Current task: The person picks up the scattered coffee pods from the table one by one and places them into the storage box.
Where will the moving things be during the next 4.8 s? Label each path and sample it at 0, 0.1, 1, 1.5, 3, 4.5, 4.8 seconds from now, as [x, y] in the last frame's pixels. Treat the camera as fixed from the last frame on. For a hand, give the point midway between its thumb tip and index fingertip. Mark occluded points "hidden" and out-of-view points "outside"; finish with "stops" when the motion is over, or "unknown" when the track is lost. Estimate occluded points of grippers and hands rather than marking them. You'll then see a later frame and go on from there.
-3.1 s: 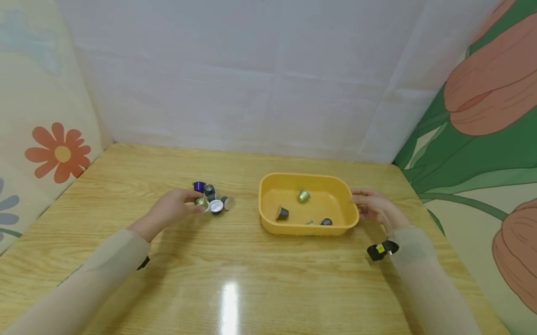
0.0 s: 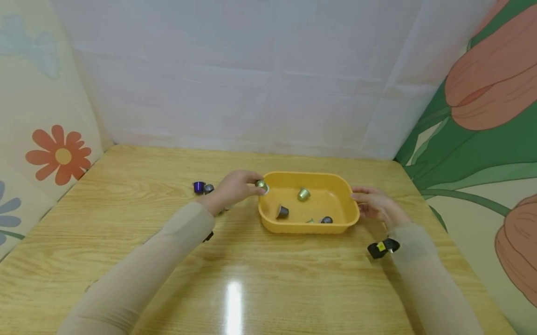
green metallic coffee pod: [262, 187] [262, 187] [273, 183] [279, 181] [287, 187] [283, 200] [283, 200]
left hand: [256, 184] [257, 184] [267, 184] [273, 183] [281, 189] [266, 183] [251, 184]

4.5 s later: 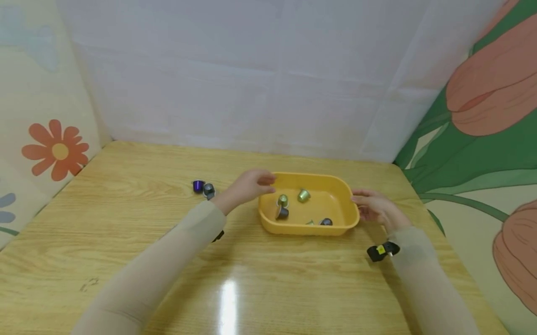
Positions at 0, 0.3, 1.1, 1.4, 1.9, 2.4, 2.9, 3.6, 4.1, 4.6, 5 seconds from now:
black coffee pod with silver lid: [215, 207] [215, 207] [215, 207] [215, 207] [215, 207] [215, 207] [216, 206] [216, 205] [218, 199] [221, 195] [229, 192]
left hand: [267, 184] [252, 184] [220, 190] [211, 196] [206, 201] [206, 203] [210, 207] [210, 205] [211, 197] [216, 193] [222, 191]

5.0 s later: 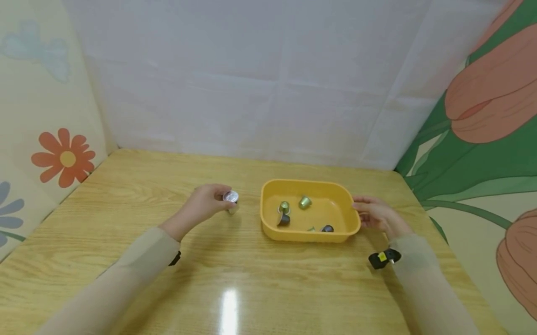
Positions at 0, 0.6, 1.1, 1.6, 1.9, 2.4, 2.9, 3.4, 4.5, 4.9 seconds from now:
black coffee pod with silver lid: [231, 197] [245, 195] [262, 193] [271, 193] [278, 194] [287, 195] [296, 196] [303, 195] [321, 200] [324, 200]
left hand: [224, 196] [239, 194] [256, 194] [266, 194] [272, 194] [282, 198] [290, 197] [297, 195] [315, 200] [317, 200]

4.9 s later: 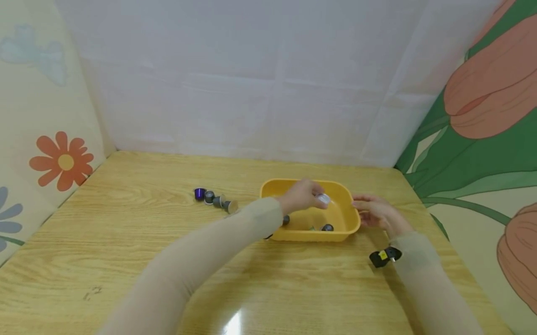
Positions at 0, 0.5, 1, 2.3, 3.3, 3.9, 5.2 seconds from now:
black coffee pod with silver lid: [323, 199] [319, 204] [317, 208] [317, 221] stops
left hand: [316, 200] [312, 205] [310, 208] [300, 201] [275, 198] [253, 199] [217, 198]

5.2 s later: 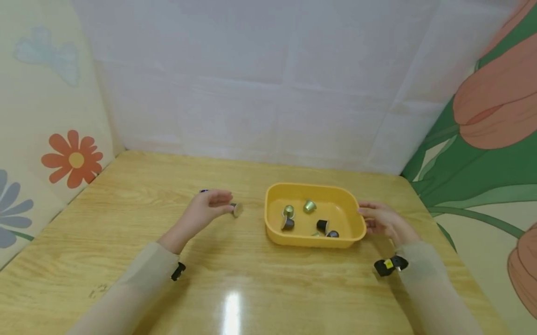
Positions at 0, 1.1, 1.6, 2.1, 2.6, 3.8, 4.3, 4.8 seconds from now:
left hand: [223, 200] [196, 195] [194, 193] [195, 192] [196, 191] [198, 194] [195, 193] [193, 194]

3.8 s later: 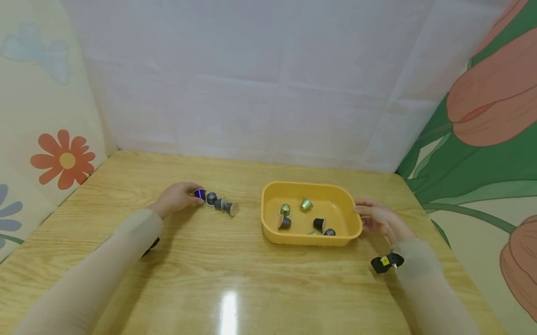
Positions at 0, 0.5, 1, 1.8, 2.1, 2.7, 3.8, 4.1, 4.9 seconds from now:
purple metallic coffee pod: [200, 195] [195, 193] [194, 195] [197, 199] [203, 202] [215, 204] [236, 205] [244, 205] [262, 198]
left hand: [194, 194] [191, 193] [189, 194] [193, 199] [198, 202] [208, 204] [230, 204] [237, 205] [257, 198]

